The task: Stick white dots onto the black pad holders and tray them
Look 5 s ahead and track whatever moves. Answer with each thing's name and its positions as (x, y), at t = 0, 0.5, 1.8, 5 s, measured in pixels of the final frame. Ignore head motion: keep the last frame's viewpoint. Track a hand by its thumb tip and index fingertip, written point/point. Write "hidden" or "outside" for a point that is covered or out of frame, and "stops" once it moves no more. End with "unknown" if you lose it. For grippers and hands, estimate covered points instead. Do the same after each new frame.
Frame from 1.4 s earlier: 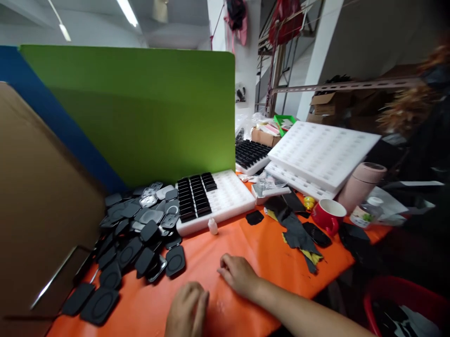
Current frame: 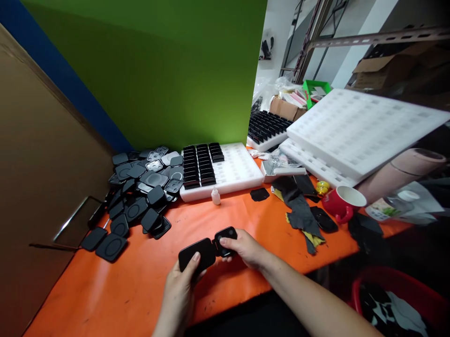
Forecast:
black hinged pad holder: (207, 250) (206, 254) (223, 268) hidden
left hand: (199, 253)/(198, 247) (202, 251)/(193, 241) (229, 269)/(225, 260) unknown
right hand: (220, 240)/(218, 245) (219, 243)/(218, 248) (225, 233)/(226, 246) (293, 161)/(287, 157)

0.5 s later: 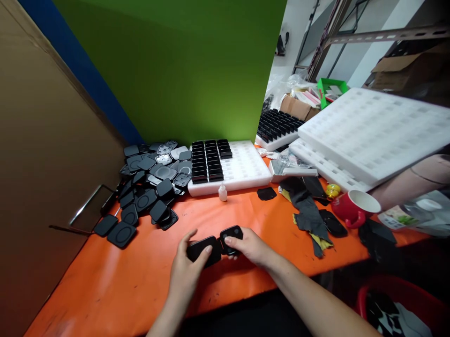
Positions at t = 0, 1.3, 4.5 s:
black hinged pad holder: (214, 247) (231, 262) hidden
left hand: (209, 244)/(201, 233) (236, 263)/(232, 255) unknown
right hand: (227, 237)/(226, 242) (233, 228)/(233, 241) (306, 161)/(299, 157)

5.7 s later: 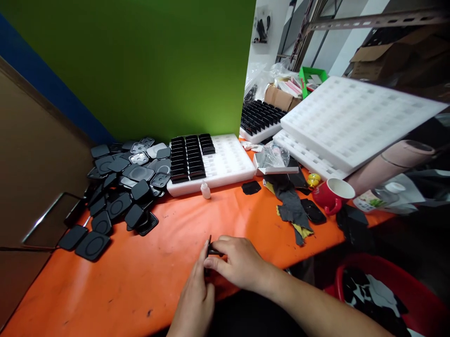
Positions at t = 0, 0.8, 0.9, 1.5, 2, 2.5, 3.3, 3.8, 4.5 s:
black hinged pad holder: (209, 253) (203, 257) (202, 255) (207, 261) (210, 267) (206, 264) (213, 262) (210, 272) (209, 266)
thin silver rod of stacked dots: (217, 251) (208, 258) (207, 254) (219, 256) (219, 256) (210, 268) (220, 274) (218, 261) (220, 271)
left hand: (206, 282)/(205, 246) (210, 271)/(208, 254) (210, 270)/(204, 248) (204, 292)/(205, 253) (212, 291)/(209, 255) (213, 282)/(205, 248) (217, 279)/(212, 249) (217, 283)/(212, 257) (215, 278)/(212, 253)
right hand: (207, 262)/(214, 260) (202, 263)/(208, 261) (206, 258)/(208, 260) (210, 261)/(213, 268) (213, 258)/(213, 270) (211, 276)/(211, 281) (210, 279)/(215, 283) (220, 261)/(216, 270) (211, 272)/(212, 278)

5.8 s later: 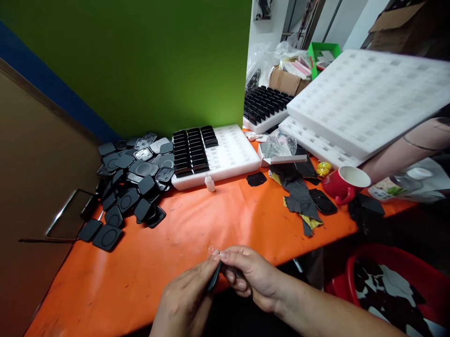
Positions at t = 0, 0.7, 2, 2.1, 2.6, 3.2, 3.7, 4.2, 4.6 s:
black hinged pad holder: (214, 276) (207, 274) (192, 260) (191, 261) (203, 274) (200, 261) (192, 247) stops
black hinged pad holder: hidden hidden hidden hidden hidden hidden (140, 214) (137, 209) (119, 228)
thin silver rod of stacked dots: (226, 265) (233, 271) (222, 266) (221, 268) (229, 270) (228, 271) (235, 223) (239, 216) (239, 216)
left hand: (207, 287)/(221, 260) (210, 277)/(217, 261) (196, 258)/(196, 246) (194, 256)/(193, 246) (205, 278)/(211, 262) (203, 253)/(203, 244) (198, 219)/(196, 209) (149, 209)/(136, 199) (126, 241)/(120, 227)
right hand: (221, 254)/(224, 269) (222, 251)/(221, 263) (219, 243)/(212, 265) (217, 249)/(209, 268) (219, 249)/(216, 263) (220, 246)/(219, 261) (237, 216)/(233, 226) (239, 215)/(235, 220) (239, 216)/(235, 219)

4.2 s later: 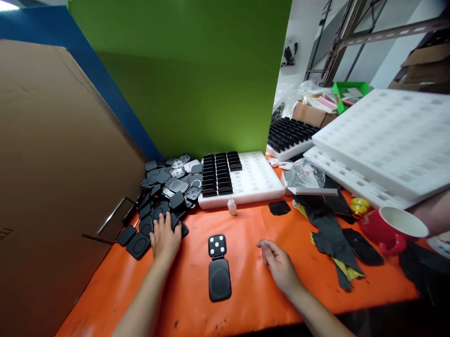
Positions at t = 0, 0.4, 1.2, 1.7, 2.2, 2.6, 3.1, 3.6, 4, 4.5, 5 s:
black hinged pad holder: (169, 222) (155, 238) (193, 270) (222, 295) (225, 293) (225, 283) (229, 289) (229, 290) (229, 284) (230, 280) (239, 287)
thin silver rod of stacked dots: (262, 246) (262, 247) (265, 245) (229, 287) (233, 294) (230, 295) (235, 284) (234, 276) (233, 278) (234, 283) (250, 299)
left hand: (178, 224)/(169, 213) (159, 251)/(155, 237) unknown
right hand: (262, 245)/(257, 250) (263, 246)/(257, 249) (265, 244)/(259, 244) (233, 289)/(229, 294) (224, 305)/(230, 299) (227, 301)/(232, 303) (234, 291)/(236, 298) (239, 280)/(241, 298) (235, 284)/(236, 292) (235, 289)/(236, 296) (239, 295)/(241, 307)

